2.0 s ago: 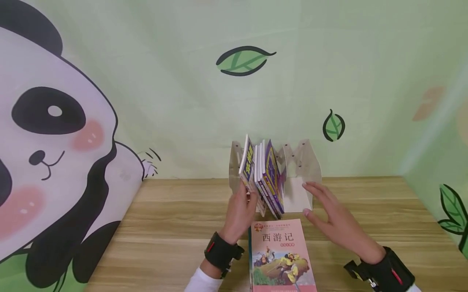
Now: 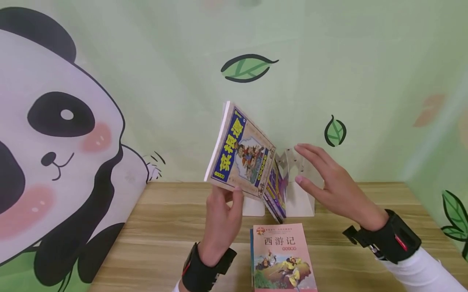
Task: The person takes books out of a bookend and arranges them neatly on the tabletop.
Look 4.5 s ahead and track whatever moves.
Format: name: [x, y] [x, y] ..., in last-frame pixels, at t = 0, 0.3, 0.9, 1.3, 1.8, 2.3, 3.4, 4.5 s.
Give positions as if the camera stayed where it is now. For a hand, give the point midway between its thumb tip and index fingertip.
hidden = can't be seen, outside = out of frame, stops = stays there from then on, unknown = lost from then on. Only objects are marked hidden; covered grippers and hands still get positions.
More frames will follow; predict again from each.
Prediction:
cream book with blue title banner: [244, 154] [251, 160] [266, 183] [267, 187] [269, 194] [274, 211] [284, 238] [282, 256]
left hand: [235, 174] [239, 180] [250, 198] [248, 200] [243, 203] [243, 203] [254, 211] [254, 223]
right hand: [289, 162] [289, 158] [287, 163] [288, 171] [293, 183] [296, 202] [298, 218] [293, 235]

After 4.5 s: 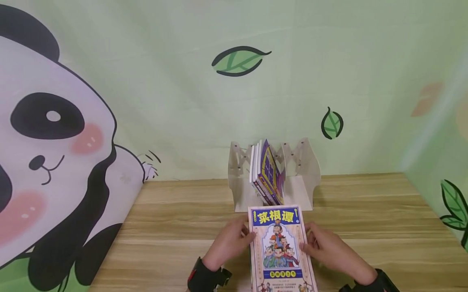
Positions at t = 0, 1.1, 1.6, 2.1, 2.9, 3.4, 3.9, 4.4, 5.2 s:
left hand: [251, 219] [252, 233] [252, 232] [250, 223] [240, 183] [247, 176] [255, 177] [257, 176] [253, 172]
right hand: [291, 230] [294, 244] [295, 243] [292, 232] [292, 222] stops

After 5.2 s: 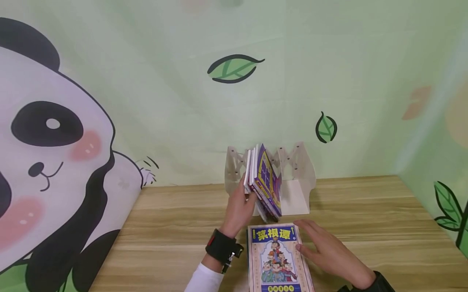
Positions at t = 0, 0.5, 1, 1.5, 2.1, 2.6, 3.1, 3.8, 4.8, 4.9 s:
pale blue book with pink title banner: [249, 180] [245, 172] [240, 165] [234, 159] [235, 152] [243, 166] [255, 188] [266, 204] [284, 206] [284, 212]
left hand: [249, 176] [240, 171] [233, 167] [223, 165] [217, 167] [219, 178] [226, 198] [235, 211] [248, 215] [248, 214]
right hand: [287, 226] [287, 220] [292, 198] [295, 181] [292, 170] [285, 167] [278, 166] [275, 174] [302, 189] [302, 193]

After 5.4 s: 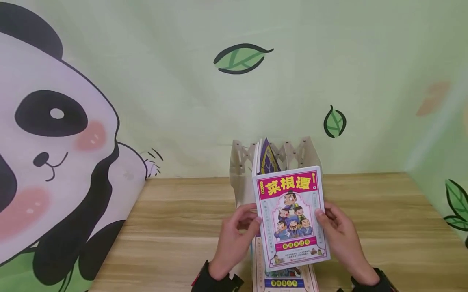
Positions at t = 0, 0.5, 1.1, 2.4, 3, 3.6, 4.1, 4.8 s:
pale blue book with pink title banner: [292, 218] [286, 222] [283, 228] [283, 254] [282, 259] stops
left hand: [256, 207] [251, 202] [253, 206] [251, 224] [250, 227] [250, 216] [249, 211] [249, 206]
right hand: [307, 201] [300, 208] [295, 212] [293, 230] [295, 238] [296, 233] [296, 228] [291, 218]

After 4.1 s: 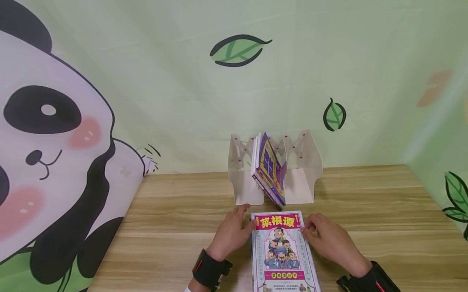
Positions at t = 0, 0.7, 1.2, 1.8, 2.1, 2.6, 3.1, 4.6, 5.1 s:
dark Sherlock Holmes book: [255, 170] [255, 170] [255, 170] [255, 170] [254, 171] [258, 170] [262, 166] [246, 148] [239, 146]
left hand: [249, 207] [248, 202] [244, 182] [252, 172] [255, 170] [257, 169] [254, 165] [239, 153] [232, 149]
right hand: [296, 223] [290, 213] [288, 213] [288, 213] [288, 213] [289, 212] [290, 211] [297, 187] [299, 183]

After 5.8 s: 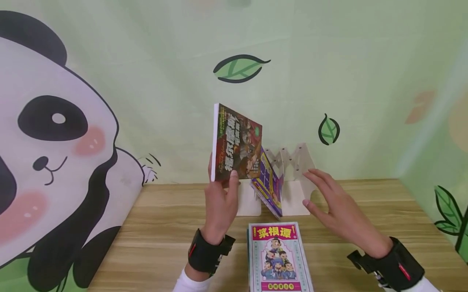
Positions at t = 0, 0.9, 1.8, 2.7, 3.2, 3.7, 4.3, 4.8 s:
dark Sherlock Holmes book: [238, 146] [250, 179] [273, 203] [276, 216] [277, 224] [278, 231] [279, 243] [281, 254]
left hand: [226, 159] [232, 192] [251, 207] [254, 210] [247, 202] [248, 201] [251, 212] [250, 224]
right hand: [296, 184] [291, 179] [288, 178] [292, 193] [293, 204] [292, 213] [289, 221] [288, 230]

